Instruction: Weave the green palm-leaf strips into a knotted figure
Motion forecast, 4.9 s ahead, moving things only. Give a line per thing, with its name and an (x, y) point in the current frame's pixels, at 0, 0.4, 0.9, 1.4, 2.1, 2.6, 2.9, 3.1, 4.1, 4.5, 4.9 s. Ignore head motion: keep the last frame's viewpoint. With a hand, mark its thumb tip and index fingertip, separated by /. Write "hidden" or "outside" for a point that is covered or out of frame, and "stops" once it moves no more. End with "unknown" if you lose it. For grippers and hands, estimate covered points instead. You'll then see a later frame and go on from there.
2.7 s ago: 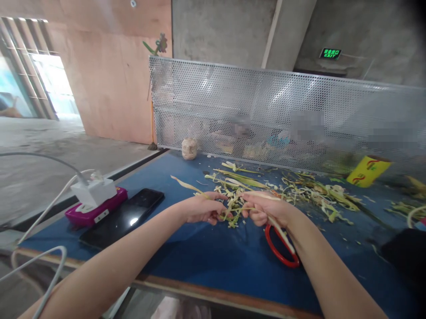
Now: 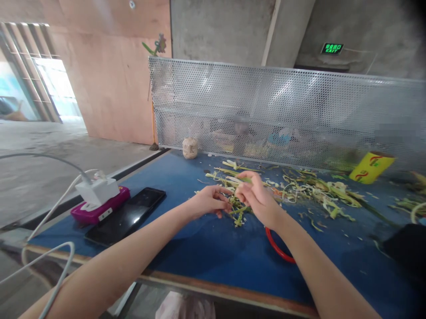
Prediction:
left hand: (233, 209)/(235, 196) (232, 208)/(233, 198) (230, 207)/(232, 200) (231, 205)/(233, 200) (231, 200)/(231, 191) (233, 203)/(231, 193) (234, 204)/(230, 192) (235, 207)/(231, 196) (238, 211)/(237, 203) (236, 207)/(232, 197) (232, 197)/(231, 190)
right hand: (242, 188)/(239, 176) (238, 204)/(228, 198) (235, 206)/(225, 201) (233, 203)/(222, 197) (238, 196)/(227, 182) (239, 191)/(228, 179) (237, 194)/(226, 178) (236, 191)/(225, 178) (234, 193)/(225, 183) (233, 194)/(223, 185) (234, 196)/(222, 183)

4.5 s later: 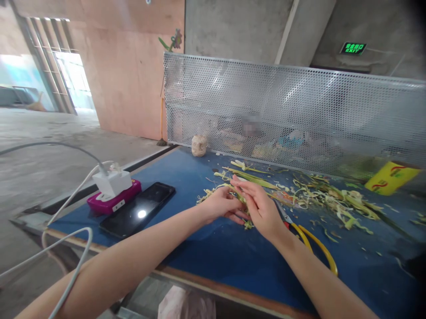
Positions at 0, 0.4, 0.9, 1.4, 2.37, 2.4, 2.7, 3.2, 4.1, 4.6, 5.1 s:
green palm-leaf strip weaving: (239, 198) (239, 192) (244, 194) (238, 195) (242, 189) (242, 189) (238, 190) (244, 191) (244, 190) (245, 193) (245, 195)
left hand: (248, 208)/(243, 198) (244, 197)/(242, 190) (239, 188)/(234, 180) (236, 183)/(231, 175) (240, 185)/(233, 176) (240, 185)/(233, 176) (234, 180)/(229, 172) (240, 183)/(235, 170) (244, 185)/(238, 171) (248, 191)/(245, 175) (247, 192)/(243, 173)
right hand: (247, 195)/(236, 185) (247, 197)/(235, 183) (251, 199)/(251, 198) (243, 207)/(244, 218) (239, 196)/(247, 214) (239, 196)/(245, 214) (235, 213)/(239, 229) (264, 182)/(264, 196) (257, 196)/(258, 205) (248, 201)/(248, 204) (246, 204)/(247, 205)

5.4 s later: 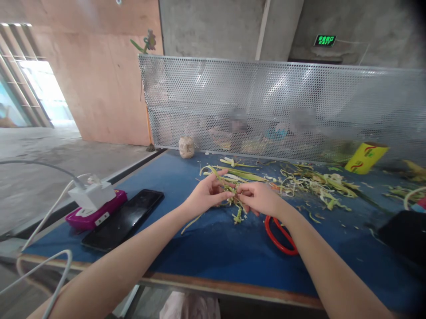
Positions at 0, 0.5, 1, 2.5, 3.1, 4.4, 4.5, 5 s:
green palm-leaf strip weaving: (232, 191) (232, 188) (231, 180) (228, 183) (228, 185) (223, 181) (223, 181) (225, 185)
left hand: (235, 195)/(229, 171) (236, 204)/(232, 176) (230, 183)/(231, 174) (227, 184)/(217, 159) (225, 180)/(223, 163) (220, 175)/(219, 161) (220, 175)/(219, 161) (225, 178)/(221, 161)
right hand: (236, 197)/(239, 204) (248, 183)/(254, 193) (246, 179)/(246, 176) (228, 194)/(230, 200) (230, 191)/(234, 190) (234, 191)/(225, 187) (235, 190)/(227, 184) (227, 191)/(222, 190)

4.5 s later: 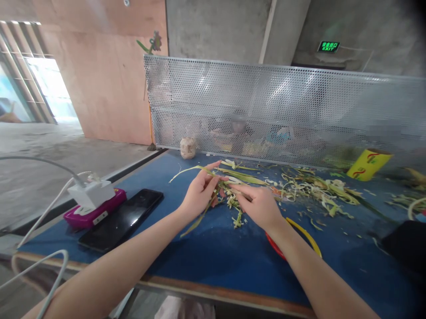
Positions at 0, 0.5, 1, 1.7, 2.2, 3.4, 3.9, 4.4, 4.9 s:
green palm-leaf strip weaving: (224, 183) (227, 187) (229, 184) (223, 189) (224, 188) (232, 184) (233, 185) (229, 185) (227, 185)
left hand: (221, 177)/(220, 162) (226, 181)/(223, 163) (226, 179)/(219, 161) (224, 178)/(219, 167) (226, 181)/(220, 171) (232, 190)/(227, 175) (232, 195)/(230, 176) (230, 191)/(228, 169) (233, 195)/(227, 168)
right hand: (236, 193)/(228, 186) (228, 194)/(223, 193) (233, 187)/(230, 190) (227, 195)/(220, 196) (228, 193)/(229, 205) (236, 187)/(235, 190) (234, 188)/(231, 183) (231, 194)/(223, 194) (232, 192)/(224, 194)

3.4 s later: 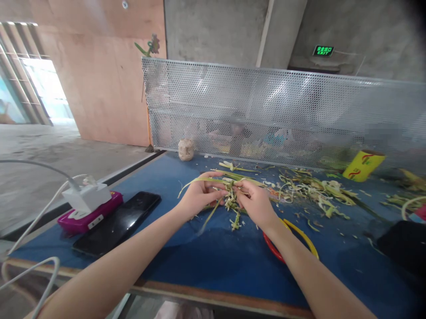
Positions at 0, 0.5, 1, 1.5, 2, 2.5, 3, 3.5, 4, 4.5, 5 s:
left hand: (229, 192)/(225, 177) (230, 197)/(228, 178) (227, 193)/(226, 171) (231, 198)/(225, 171) (228, 190)/(222, 167) (231, 194)/(231, 179) (231, 194)/(229, 176) (232, 200)/(207, 158) (232, 202)/(200, 156) (231, 200)/(198, 158) (231, 196)/(211, 159)
right hand: (234, 189)/(233, 192) (231, 191)/(229, 185) (228, 196)/(220, 197) (230, 194)/(222, 197) (233, 187)/(227, 180) (239, 181)/(237, 189) (246, 176)/(242, 182) (225, 196)/(224, 180) (228, 192)/(224, 188) (228, 193)/(227, 186) (236, 183)/(228, 185)

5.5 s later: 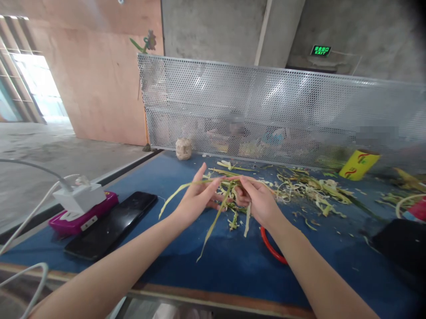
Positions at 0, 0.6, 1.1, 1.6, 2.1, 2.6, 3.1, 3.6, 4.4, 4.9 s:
left hand: (220, 180)/(209, 163) (224, 184)/(215, 165) (224, 183)/(214, 165) (226, 186)/(217, 167) (226, 184)/(219, 171) (223, 181)/(216, 168) (224, 183)/(212, 163) (228, 186)/(205, 160) (226, 186)/(211, 163) unknown
right hand: (239, 178)/(228, 180) (234, 183)/(225, 181) (232, 185)/(226, 191) (230, 186)/(226, 185) (232, 183)/(230, 187) (228, 185)/(229, 202) (226, 186)/(225, 192) (228, 181)/(226, 186) (230, 183)/(228, 183) (235, 181)/(235, 187)

